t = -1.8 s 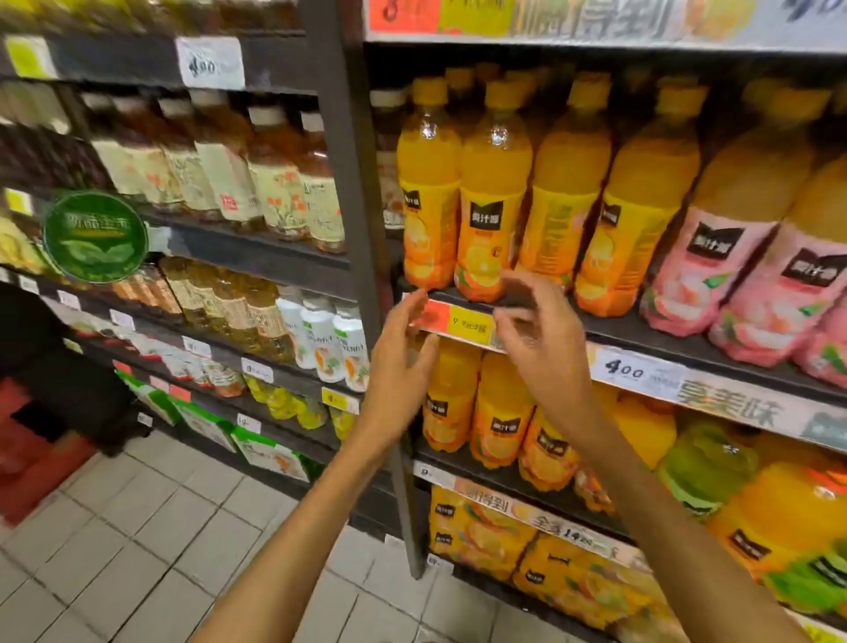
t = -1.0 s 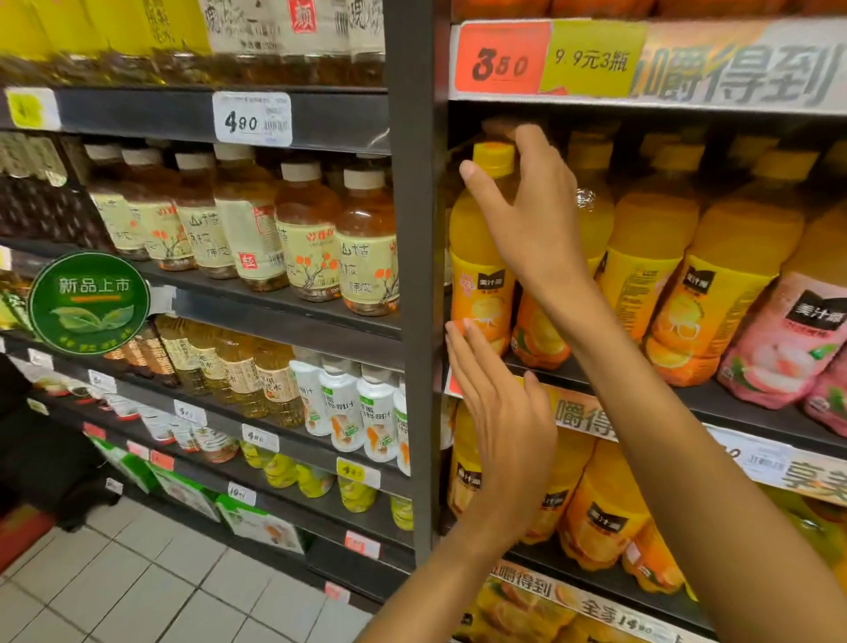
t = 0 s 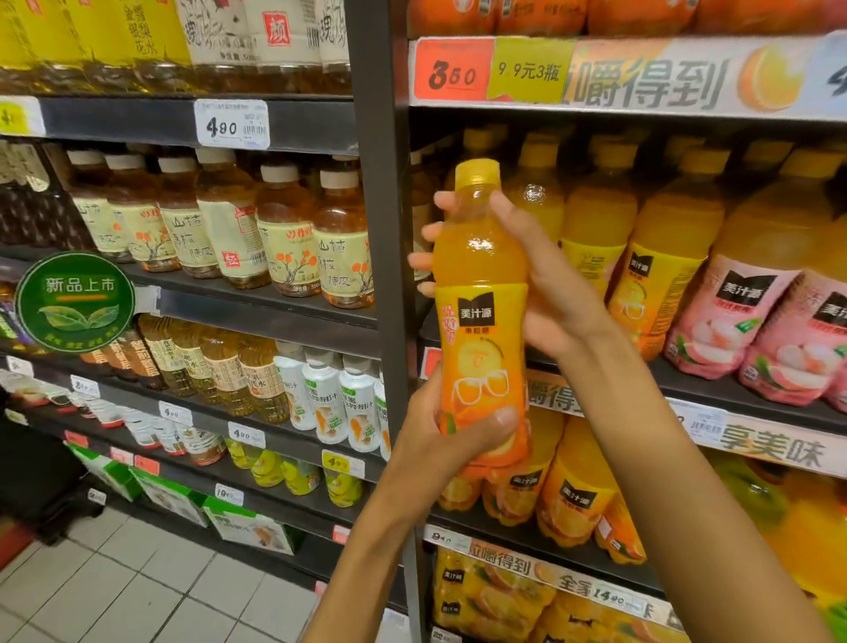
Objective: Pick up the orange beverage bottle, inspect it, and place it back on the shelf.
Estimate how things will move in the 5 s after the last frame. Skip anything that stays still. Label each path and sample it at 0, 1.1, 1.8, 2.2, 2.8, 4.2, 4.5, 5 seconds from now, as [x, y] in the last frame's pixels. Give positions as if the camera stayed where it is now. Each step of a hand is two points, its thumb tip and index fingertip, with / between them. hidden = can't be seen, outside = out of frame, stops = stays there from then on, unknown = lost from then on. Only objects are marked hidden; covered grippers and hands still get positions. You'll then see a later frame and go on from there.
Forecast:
orange juice bottle with yellow cap: [482, 318] [527, 398] [511, 411] [515, 434] [522, 420] [518, 437] [513, 436] [522, 397]
left hand: [514, 422]/[509, 369] [509, 424]/[547, 405] [464, 408]/[530, 425] [476, 423]/[556, 474] [469, 417]/[533, 429] [516, 438]/[586, 428] [523, 451]/[597, 459] [538, 446]/[535, 412]
right hand: [482, 202]/[437, 204] [518, 254]/[487, 237] [516, 246]/[485, 268] [525, 236]/[485, 272] [525, 223]/[494, 237] [493, 330]/[472, 351] [499, 294]/[469, 304] [496, 288]/[495, 257]

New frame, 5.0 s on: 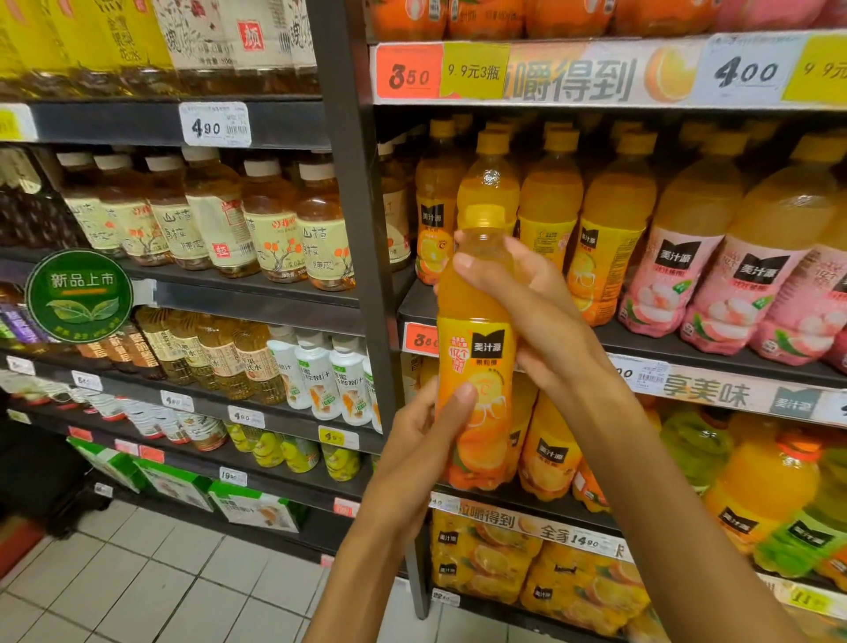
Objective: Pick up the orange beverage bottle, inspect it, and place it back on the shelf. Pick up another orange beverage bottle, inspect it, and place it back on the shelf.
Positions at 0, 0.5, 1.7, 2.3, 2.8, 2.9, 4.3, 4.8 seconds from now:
orange juice bottle with yellow cap: [478, 351] [476, 347] [496, 357] [474, 305] [443, 251] [442, 256] [430, 226] [430, 226]
orange juice bottle with yellow cap: [488, 186] [488, 186] [488, 186] [488, 186] [488, 186] [488, 186] [488, 186] [496, 222]
left hand: [489, 387]/[492, 366] [495, 415]/[471, 355] [453, 363]/[512, 373] [445, 331]/[479, 328] [458, 316]/[413, 259] [451, 311]/[404, 264] [481, 314]/[422, 267] [508, 314]/[448, 256]
right hand: [450, 261]/[452, 236] [452, 361]/[435, 290] [489, 226]/[464, 242] [440, 244]/[445, 211] [409, 208]/[434, 175] [414, 207]/[436, 180] [482, 168]/[501, 148] [493, 188]/[486, 178]

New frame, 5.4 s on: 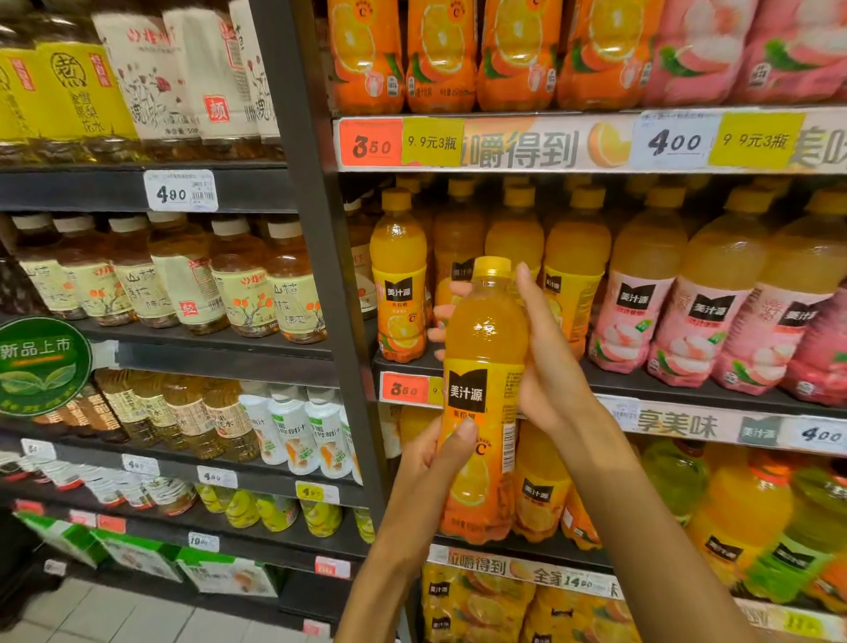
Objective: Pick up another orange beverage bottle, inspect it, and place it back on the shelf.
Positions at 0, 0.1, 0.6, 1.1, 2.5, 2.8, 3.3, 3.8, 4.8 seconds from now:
orange juice bottle with yellow cap: [482, 400] [486, 417] [512, 508] [509, 502] [500, 485] [509, 519] [499, 497] [501, 452] [464, 298]
left hand: [483, 429]/[503, 411] [480, 428]/[506, 424] [482, 485]/[530, 500] [468, 502]/[515, 514] [454, 473]/[493, 486] [475, 501]/[523, 528] [458, 482]/[492, 492] [447, 448]/[499, 451] [493, 352]/[448, 306]
right hand: [512, 267]/[450, 286] [510, 293]/[461, 305] [533, 374]/[491, 390] [540, 366]/[491, 380] [540, 363]/[497, 351] [519, 374]/[480, 380] [518, 361]/[476, 353] [507, 372]/[497, 357] [454, 236]/[449, 222]

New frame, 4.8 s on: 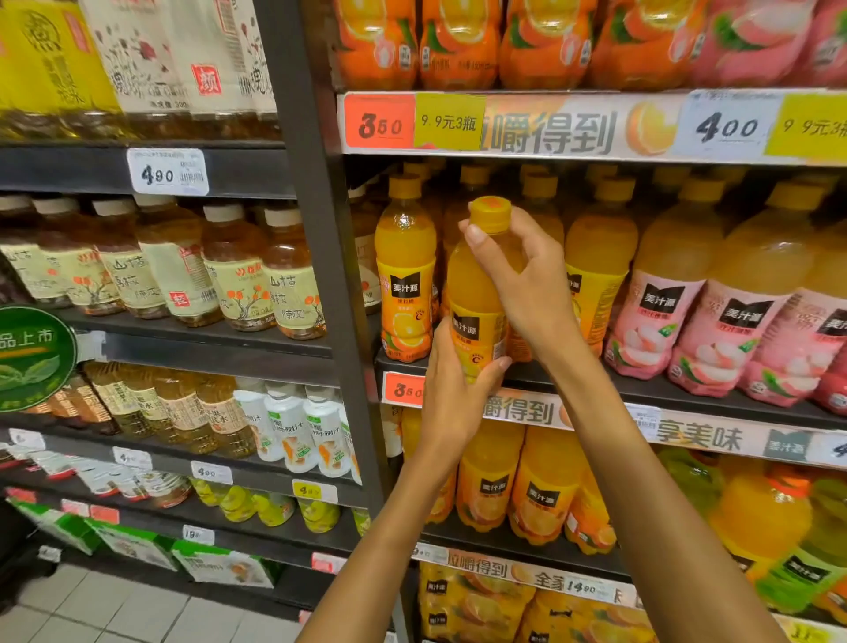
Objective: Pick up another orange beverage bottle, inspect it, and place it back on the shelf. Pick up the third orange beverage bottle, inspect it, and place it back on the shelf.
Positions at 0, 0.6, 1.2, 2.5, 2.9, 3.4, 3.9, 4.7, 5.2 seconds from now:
orange juice bottle with yellow cap: [478, 298] [482, 292] [469, 278] stops
orange juice bottle with yellow cap: [540, 219] [540, 219] [540, 219] [545, 293] [564, 387] [566, 486] [671, 548] [679, 556] [654, 526]
left hand: [506, 356]/[458, 305] [504, 364]/[451, 311] [491, 355]/[432, 307] [499, 364]/[462, 327] [518, 383]/[574, 406] [548, 469]/[606, 509] [630, 526]/[663, 543] [635, 524]/[679, 569] [603, 493]/[663, 529]
right hand: [470, 231]/[465, 214] [478, 213]/[502, 195] [469, 240]/[498, 190] [550, 219]/[568, 202] [595, 240]/[581, 223] [592, 363]/[554, 351] [692, 424]/[646, 415] [715, 406]/[680, 422] [693, 386]/[647, 392]

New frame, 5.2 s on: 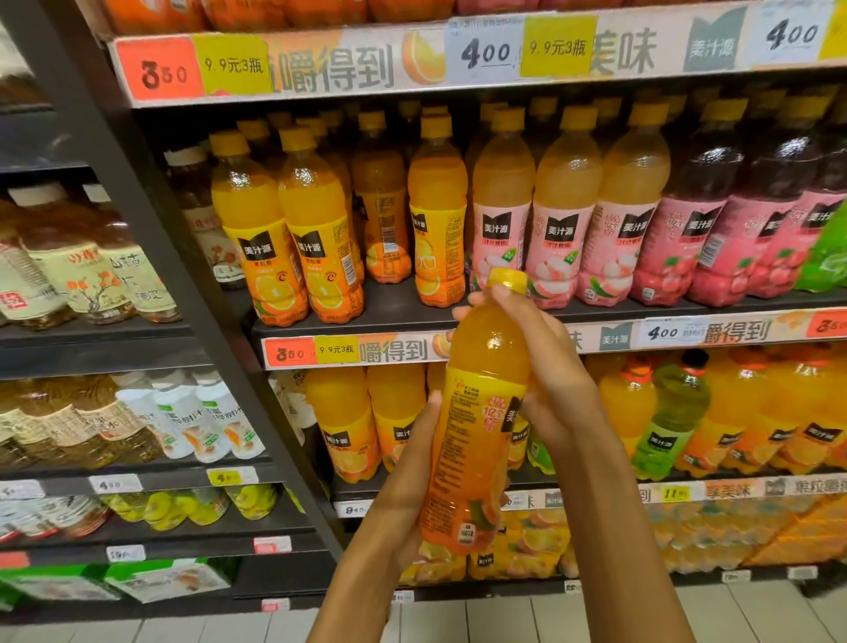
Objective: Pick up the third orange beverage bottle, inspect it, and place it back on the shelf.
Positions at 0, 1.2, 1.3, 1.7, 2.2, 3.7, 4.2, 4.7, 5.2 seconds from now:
orange juice bottle with yellow cap: [479, 414] [472, 436] [474, 439] [470, 437] [452, 435] [475, 424] [474, 384] [478, 383] [474, 377]
left hand: [443, 398]/[498, 418] [441, 430]/[506, 464] [443, 433]/[506, 461] [441, 429]/[491, 442] [425, 420]/[491, 454] [480, 470]/[488, 444] [496, 474]/[462, 388] [474, 455]/[462, 399] [480, 449]/[446, 367]
right hand: [491, 289]/[464, 303] [497, 298]/[456, 311] [494, 299]/[460, 318] [490, 297]/[465, 320] [465, 324]/[443, 344] [492, 307]/[455, 325] [482, 323]/[480, 281] [466, 358]/[461, 281] [453, 389]/[447, 298]

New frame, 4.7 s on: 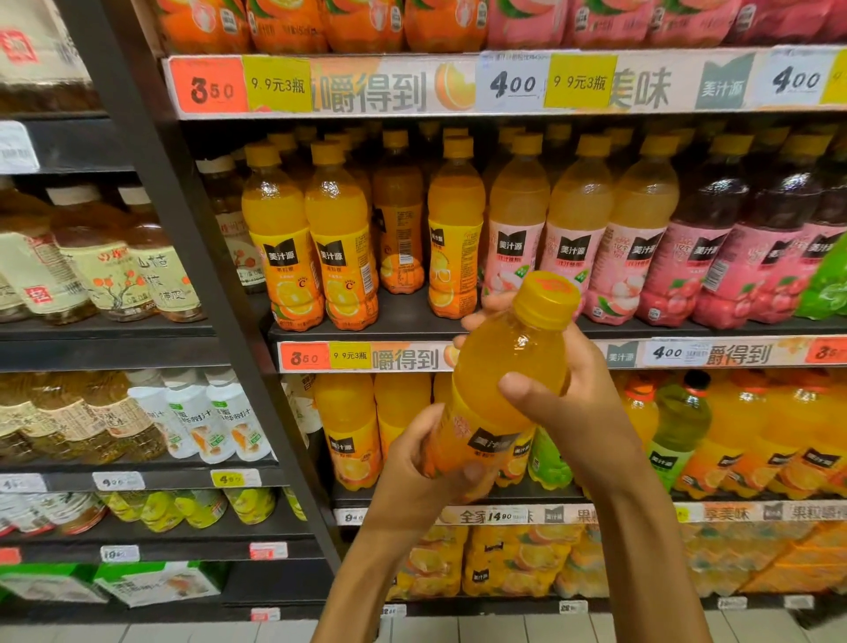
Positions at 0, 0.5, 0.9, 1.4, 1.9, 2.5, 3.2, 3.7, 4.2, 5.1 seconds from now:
orange juice bottle with yellow cap: [496, 391] [494, 385] [487, 385] [483, 348] [480, 344] [475, 346] [476, 348] [477, 333] [475, 337] [500, 363]
left hand: [491, 460]/[475, 407] [495, 455]/[462, 376] [466, 427]/[483, 394] [433, 363]/[482, 368] [442, 350]/[477, 345] [413, 347]/[464, 354] [432, 354]/[483, 358] [436, 365]/[484, 365] [442, 356]/[489, 359] [512, 391]/[541, 374]
right hand: [493, 365]/[484, 293] [479, 394]/[475, 309] [498, 320]/[477, 276] [521, 240]/[491, 229] [502, 231]/[469, 233] [494, 229]/[461, 235] [497, 223]/[443, 236] [509, 211]/[468, 220] [495, 222]/[459, 235] [482, 254]/[438, 280]

